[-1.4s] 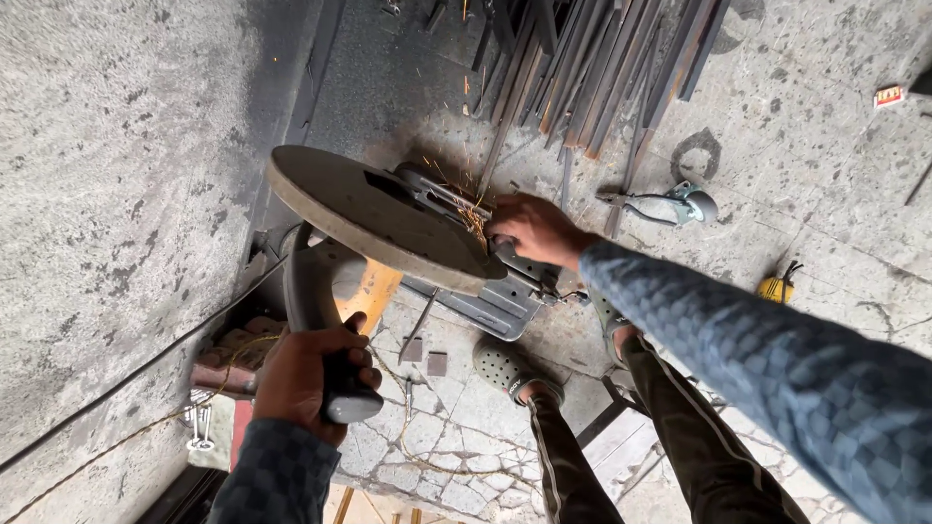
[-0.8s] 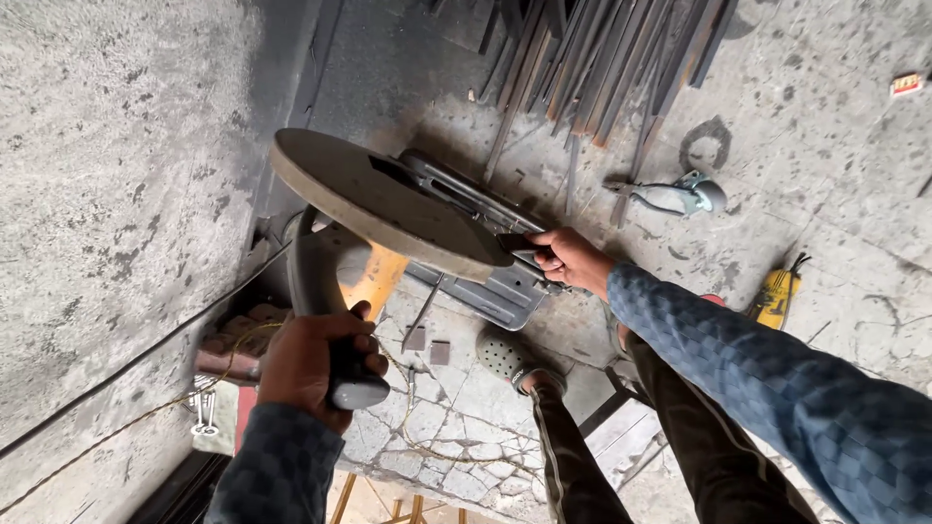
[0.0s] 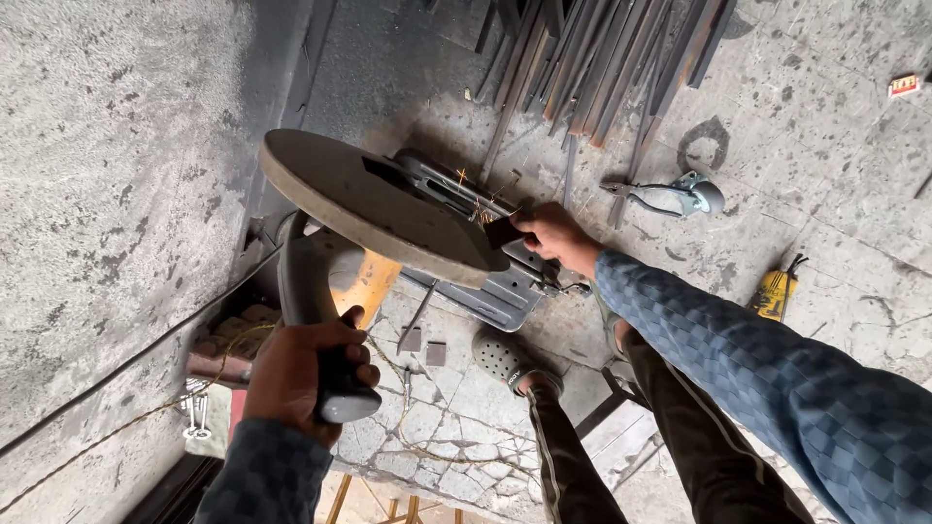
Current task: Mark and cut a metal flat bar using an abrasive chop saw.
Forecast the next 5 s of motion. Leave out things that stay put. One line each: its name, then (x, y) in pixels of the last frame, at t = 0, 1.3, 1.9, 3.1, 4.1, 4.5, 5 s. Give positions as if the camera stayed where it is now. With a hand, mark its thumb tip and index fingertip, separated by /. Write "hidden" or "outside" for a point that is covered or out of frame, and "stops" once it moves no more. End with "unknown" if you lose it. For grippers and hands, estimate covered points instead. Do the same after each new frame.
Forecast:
yellow abrasive chop saw: (386, 240) (374, 246) (389, 251) (371, 222) stops
long metal flat bar: (421, 309) (421, 309) (421, 309) (421, 309) (449, 259) (445, 246) (443, 241)
small square metal piece: (502, 231) (485, 239) (550, 348) (431, 363) stops
left hand: (349, 327)/(349, 314) (323, 346)/(311, 328) (311, 323)/(345, 335) outside/(306, 504) (440, 326)/(429, 318) (435, 300)/(423, 304) (429, 296)/(422, 302)
right hand: (514, 220)/(519, 231) (485, 219)/(492, 227) (563, 336)/(565, 340) (581, 360)/(571, 340) (591, 303)/(592, 319) (582, 302)/(591, 296) (585, 288)/(586, 280)

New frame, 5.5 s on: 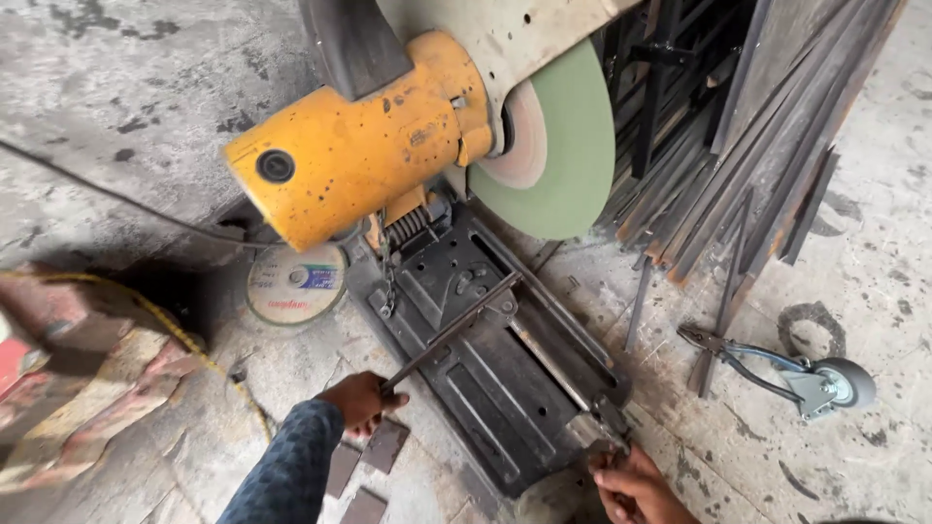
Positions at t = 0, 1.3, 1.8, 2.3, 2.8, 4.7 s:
yellow abrasive chop saw: (415, 175) (415, 175) (415, 175) (392, 179) (398, 167) hidden
long metal flat bar: (449, 333) (435, 328) (678, 340) (675, 335) (612, 305) (719, 263)
left hand: (406, 394)/(389, 411) (396, 381)/(361, 394) (619, 466)/(566, 399) (400, 21)/outside outside unknown
right hand: (604, 473)/(601, 445) (635, 490)/(634, 473) (709, 346)/(675, 315) (660, 300)/(627, 281) (597, 288)/(561, 272) (695, 252)/(672, 236)

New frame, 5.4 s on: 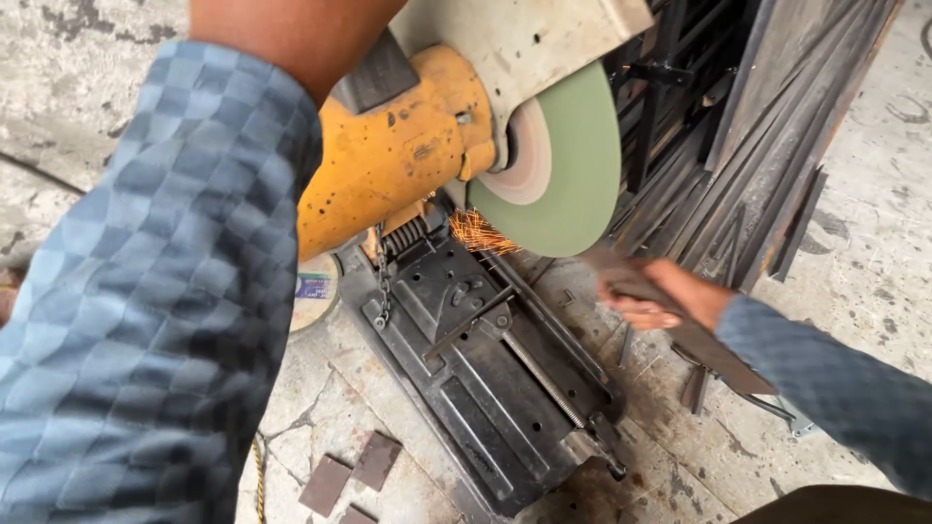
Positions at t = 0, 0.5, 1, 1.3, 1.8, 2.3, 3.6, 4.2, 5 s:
yellow abrasive chop saw: hidden (431, 215) (440, 339) stops
long metal flat bar: (673, 320) (582, 394) (500, 437) (493, 438) (493, 438) (507, 452) (507, 461) (512, 460) (483, 423)
small square metal piece: (358, 517) (358, 517) (358, 517) outside (435, 498) (439, 516) outside outside (425, 479)
right hand: (609, 281)/(601, 301) (513, 410)/(502, 398) (475, 470)/(464, 451) (534, 508)/(527, 492) (515, 523)/(506, 513) outside/(437, 488) outside/(438, 497) outside/(439, 490) outside

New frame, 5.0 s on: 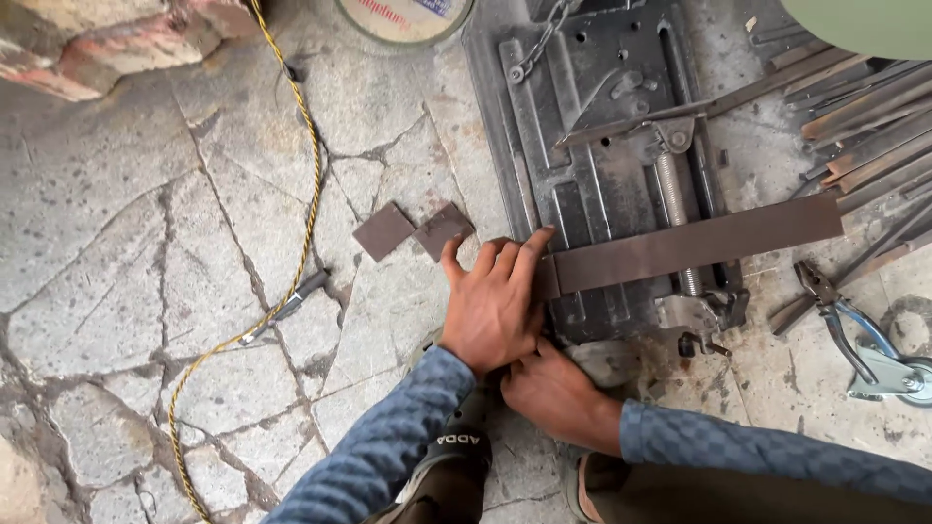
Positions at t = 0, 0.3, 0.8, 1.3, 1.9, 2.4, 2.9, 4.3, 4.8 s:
small square metal piece: (543, 278) (545, 272) (492, 294) (492, 294) (492, 294) (492, 294) (492, 294) (508, 295) (514, 293)
marker pen: (285, 306) (285, 306) (285, 306) (326, 292) (549, 380) (762, 394) (639, 307) (583, 329) (583, 321)
black marker cap: (312, 284) (312, 284) hidden hidden (490, 378) (457, 339) (429, 308) (460, 259) (461, 266)
left hand: (534, 310)/(542, 225) (536, 305)/(533, 221) (387, 310)/(319, 272) (332, 324)/(314, 294) (489, 399)/(498, 365) (505, 424)/(498, 426) (474, 335)/(451, 298) (517, 302)/(465, 271) (520, 301)/(458, 268)
right hand: (525, 392)/(527, 383) (525, 401)/(520, 390) (507, 407)/(507, 397) (566, 350)/(559, 356) (600, 393)/(553, 347) (783, 426)/(755, 400) (631, 322)/(609, 309) (568, 331)/(564, 299) (569, 322)/(564, 293)

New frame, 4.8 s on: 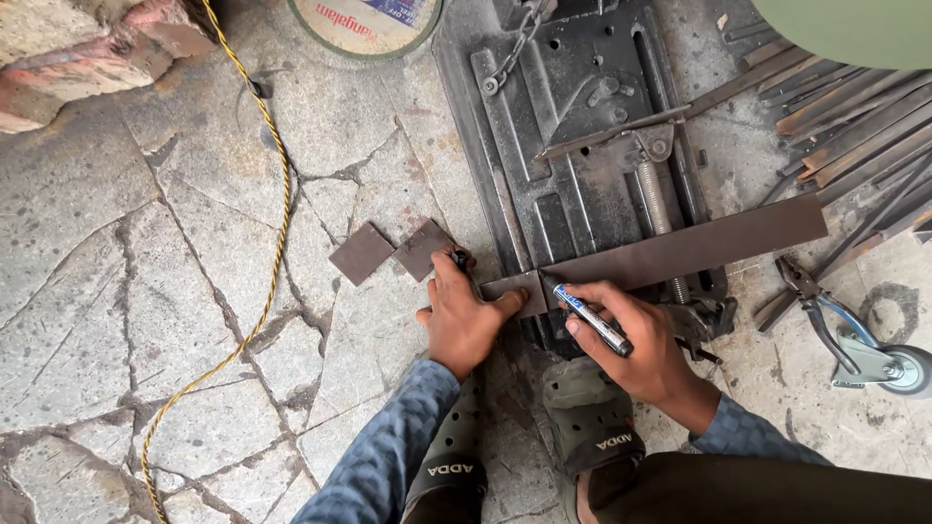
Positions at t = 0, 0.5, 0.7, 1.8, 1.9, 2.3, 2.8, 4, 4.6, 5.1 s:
marker pen: (588, 317) (616, 320) (597, 308) (598, 295) (595, 296) (594, 314) (597, 288) (616, 290) (613, 353) (584, 314)
black marker cap: (460, 261) (454, 271) (453, 265) (444, 267) (446, 266) (445, 264) (449, 269) (449, 272) stops
left hand: (522, 298)/(457, 262) (520, 300)/(448, 266) (519, 300)/(447, 268) (515, 296)/(449, 273) (516, 296)/(450, 272) (517, 297)/(449, 269) (518, 299)/(451, 270) (519, 303)/(452, 275) (515, 300)/(441, 271) (515, 307)/(449, 278)
right hand: (573, 324)/(569, 292) (596, 326)/(589, 303) (579, 316)/(576, 280) (574, 291)/(589, 294) (573, 293)/(588, 292) (573, 313)/(582, 307) (574, 285)/(585, 283) (600, 299)/(583, 283) (596, 341)/(593, 348) (573, 317)/(564, 284)

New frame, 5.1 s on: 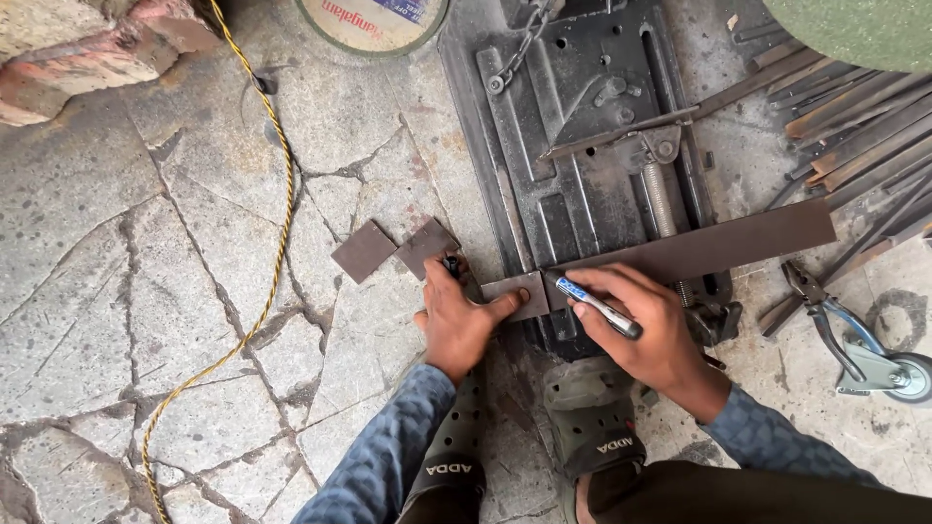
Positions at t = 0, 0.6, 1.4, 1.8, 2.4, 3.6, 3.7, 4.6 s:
small square metal piece: (515, 297) (517, 294) (530, 299) (429, 317) hidden (374, 307) stops
marker pen: (594, 306) (620, 317) (659, 297) (670, 296) (640, 317) (611, 355) (613, 367) (331, 393)
black marker cap: (453, 265) (452, 261) (517, 326) (391, 332) (407, 305) (529, 356) (532, 369) hidden
left hand: (522, 297)/(455, 266) (522, 294)/(452, 268) (541, 334)/(506, 294) (432, 345)/(396, 299) (425, 333)/(395, 296) (533, 381)/(540, 351) (537, 394)/(546, 367) (355, 399)/(350, 359)
right hand: (582, 308)/(573, 274) (607, 322)/(596, 307) (644, 306)/(641, 282) (661, 296)/(646, 275) (606, 317)/(612, 301) (597, 367)/(580, 354) (597, 379)/(588, 369) (630, 280)/(587, 213)

